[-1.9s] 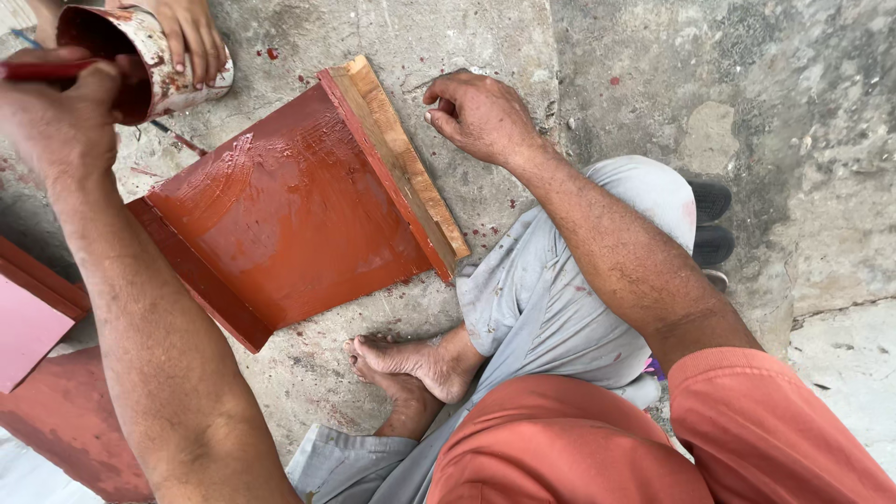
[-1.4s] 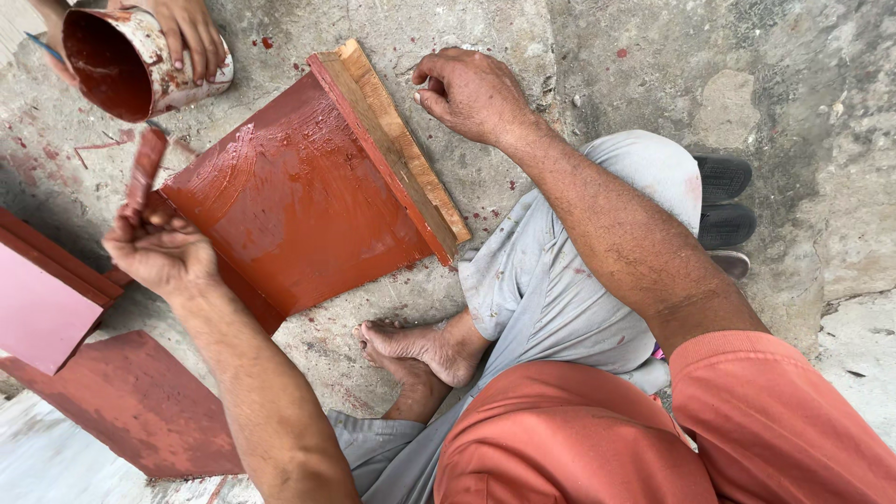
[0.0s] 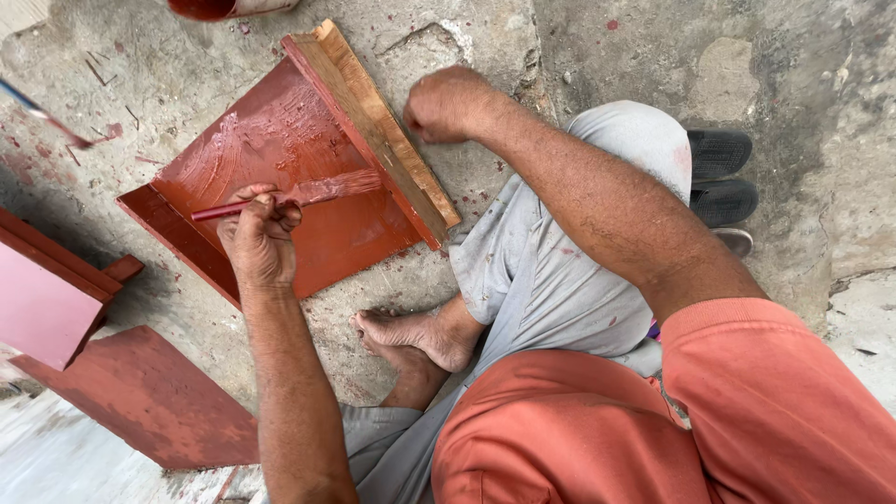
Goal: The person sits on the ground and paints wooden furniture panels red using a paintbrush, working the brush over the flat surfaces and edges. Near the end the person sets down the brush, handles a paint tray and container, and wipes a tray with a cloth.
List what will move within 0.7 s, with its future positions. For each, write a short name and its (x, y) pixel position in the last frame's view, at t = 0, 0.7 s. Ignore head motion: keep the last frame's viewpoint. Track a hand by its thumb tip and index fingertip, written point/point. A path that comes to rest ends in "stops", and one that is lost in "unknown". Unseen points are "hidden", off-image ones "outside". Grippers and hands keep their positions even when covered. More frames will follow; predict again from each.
red-handled paintbrush: (287, 197) (297, 118)
left hand: (263, 196)/(263, 190) (306, 119)/(310, 123)
right hand: (429, 129)/(433, 132) (400, 149)/(385, 124)

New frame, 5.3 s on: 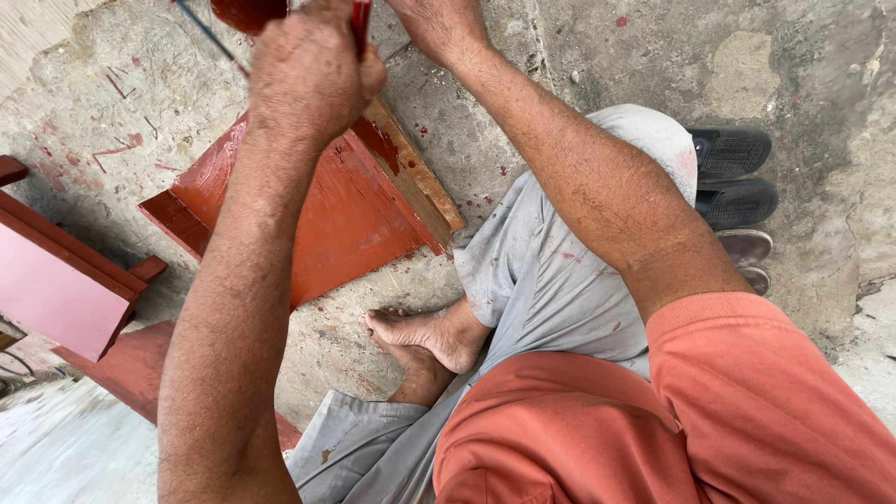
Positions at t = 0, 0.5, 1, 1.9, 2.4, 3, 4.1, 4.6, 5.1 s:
red-handled paintbrush: (360, 25) (367, 77) (385, 90) (404, 94) (389, 68) (402, 91) (387, 81) (409, 128) (421, 133)
left hand: (355, 52)/(330, 29) (391, 82)/(372, 73) (419, 110)/(401, 103) (419, 96)/(407, 78) (420, 83)/(408, 68) (427, 94)/(415, 87) (416, 97)/(404, 84) (424, 147)/(414, 130) (450, 151)/(436, 139)

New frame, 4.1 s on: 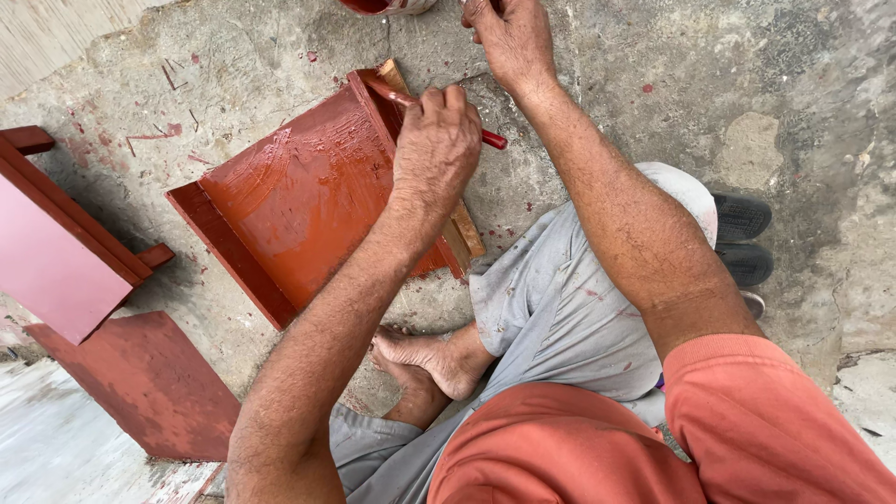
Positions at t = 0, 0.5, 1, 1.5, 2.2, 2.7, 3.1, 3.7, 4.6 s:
red-handled paintbrush: (431, 111) (444, 156) (456, 162) (474, 218) (484, 223) (457, 140) (489, 234) (449, 236) (445, 230)
left hand: (456, 129)/(446, 115) (456, 175)/(449, 158) (480, 182)/(468, 169) (482, 232)/(480, 218) (498, 226)/(483, 220) (466, 137)/(450, 135) (497, 252)/(496, 242) (468, 267)/(474, 247) (469, 261)/(473, 241)
right hand: outside/(464, 14) outside/(466, 8) outside/(468, 24) outside/(466, 20) (453, 5)/(457, 32) unknown

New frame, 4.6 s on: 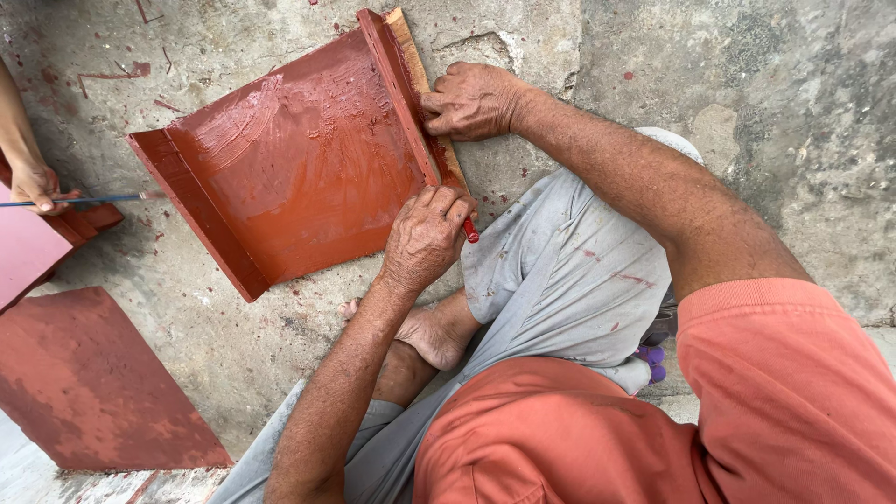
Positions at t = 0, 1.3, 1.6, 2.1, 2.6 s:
right hand: (444, 134)/(446, 123) (446, 136)/(432, 122) (439, 130)/(434, 121) (455, 150)/(451, 144) (441, 145)/(438, 134)

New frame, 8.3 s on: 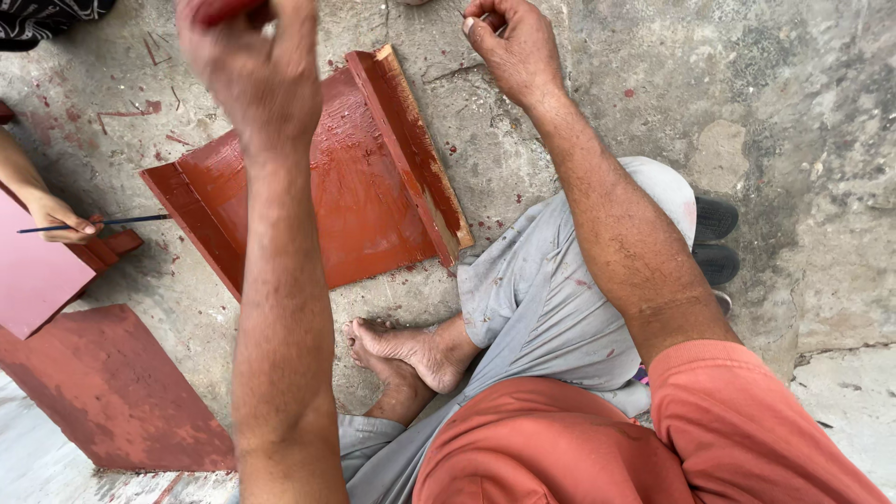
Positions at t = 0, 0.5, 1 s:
red-handled paintbrush: (224, 11) (193, 6) (167, 2)

